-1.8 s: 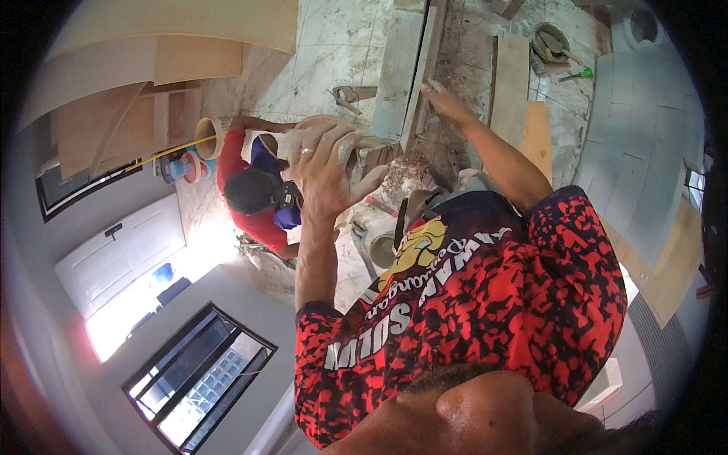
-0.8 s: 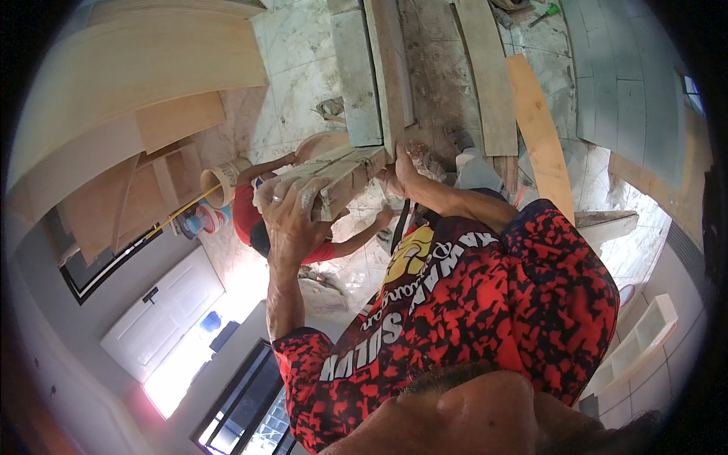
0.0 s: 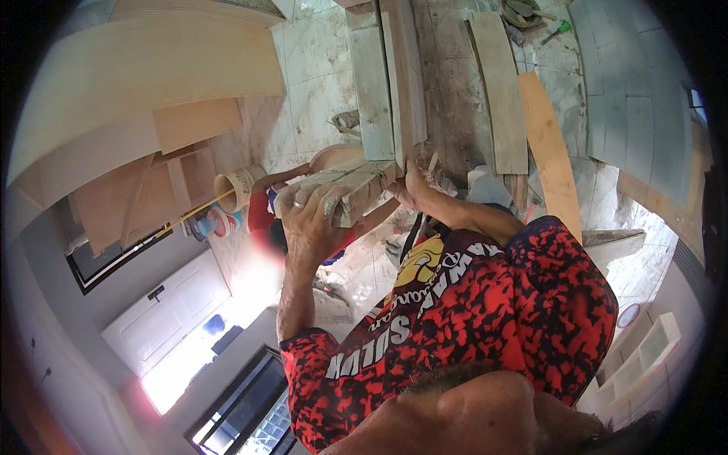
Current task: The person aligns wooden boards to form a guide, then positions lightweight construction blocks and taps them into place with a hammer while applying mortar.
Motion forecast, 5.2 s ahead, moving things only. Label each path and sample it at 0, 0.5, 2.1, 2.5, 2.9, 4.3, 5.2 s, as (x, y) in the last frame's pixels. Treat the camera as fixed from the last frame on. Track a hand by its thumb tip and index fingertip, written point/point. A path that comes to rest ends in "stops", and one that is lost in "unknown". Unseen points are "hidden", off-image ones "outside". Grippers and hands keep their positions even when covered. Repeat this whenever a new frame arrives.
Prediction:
pale plywood board: (500, 91) (500, 91) (500, 91) (500, 91) (500, 91) (500, 91) (500, 118)
left hand: (345, 210)/(343, 187) (370, 200)/(353, 164) (329, 223)/(302, 189) (391, 180)/(352, 129) (365, 93)/(314, 83) (330, 63)/(304, 58) (285, 62)/(262, 61)
right hand: (407, 155)/(387, 161) (418, 150)/(412, 162) (378, 150)/(386, 123) (365, 146)/(371, 126) (359, 164)/(351, 137) (461, 297)/(463, 293) (491, 163)/(490, 167)

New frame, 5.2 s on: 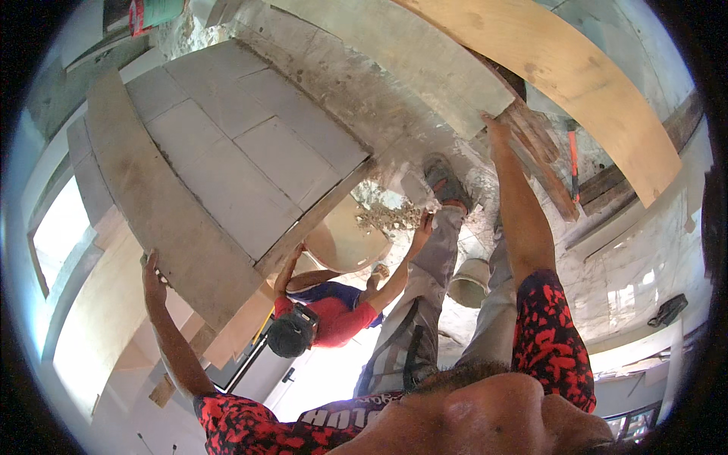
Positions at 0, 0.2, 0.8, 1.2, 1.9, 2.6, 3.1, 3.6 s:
pale plywood board: (404, 51) (428, 35) hidden hidden hidden (81, 374) stops
long thick wooden beam: (526, 123) (526, 123) (526, 123) (491, 88) (428, 115) (415, 168) (142, 176) (46, 103)
left hand: (151, 252)/(150, 252) (153, 249)/(152, 249) (150, 254)/(148, 251) (143, 251)/(141, 249) (156, 239)/(155, 239) (181, 207)/(173, 213) (179, 212)/(170, 220) (173, 210)/(164, 218)
right hand: (481, 110)/(489, 113) (512, 89)/(517, 90) (629, 145)/(637, 134) (538, 146)/(555, 136) (496, 242)/(483, 231) (538, 388)/(516, 343) unknown

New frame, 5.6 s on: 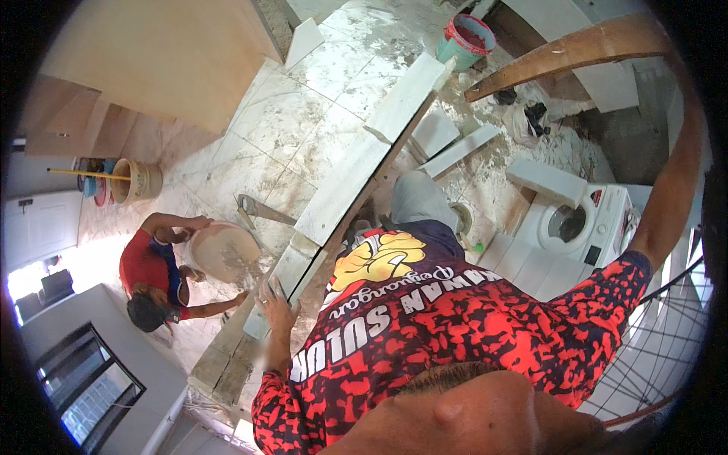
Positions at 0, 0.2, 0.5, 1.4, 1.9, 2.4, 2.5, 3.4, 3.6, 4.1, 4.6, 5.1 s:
long thick wooden beam: hidden (538, 30) (488, 40) (444, 120) (451, 120) (455, 134) (455, 132) (483, 131) (493, 134) (500, 138) (498, 136) (477, 131)
left hand: (298, 302)/(272, 278) (299, 309)/(270, 286) (289, 323)/(262, 301) (287, 339)/(265, 323) (287, 341)/(267, 327) (291, 343)/(268, 329) (290, 342)/(268, 328) (281, 336)/(263, 329) (277, 336)/(260, 330) (260, 343)/(248, 342) (269, 224)/(261, 214) (447, 148)/(441, 112)

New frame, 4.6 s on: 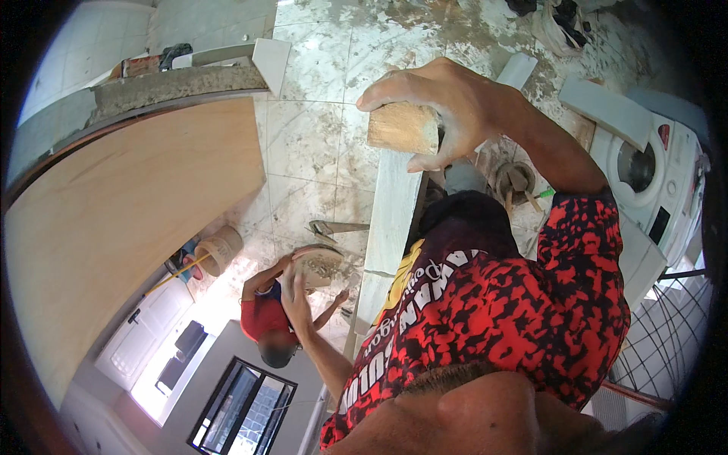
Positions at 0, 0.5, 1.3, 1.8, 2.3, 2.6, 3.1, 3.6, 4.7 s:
long thick wooden beam: (403, 127) (404, 110) (398, 126) (393, 128) (392, 132) (391, 136) (405, 137) (377, 131) (380, 140)
left hand: (301, 279)/(296, 270) (395, 145)/(370, 102) (380, 145)/(387, 99) (372, 152)/(392, 100) (369, 161)/(395, 101) (371, 158)/(395, 114) (382, 164)/(407, 114) (350, 165)/(377, 98) (355, 164)/(373, 110)
right hand: (417, 161)/(367, 107) (416, 146)/(369, 91) (428, 182)/(363, 101) (407, 27)/(374, 21) (378, 48)/(355, 41) (365, 62)/(343, 62) (356, 64)/(342, 71) (357, 79)/(370, 113) (353, 91)/(385, 112)

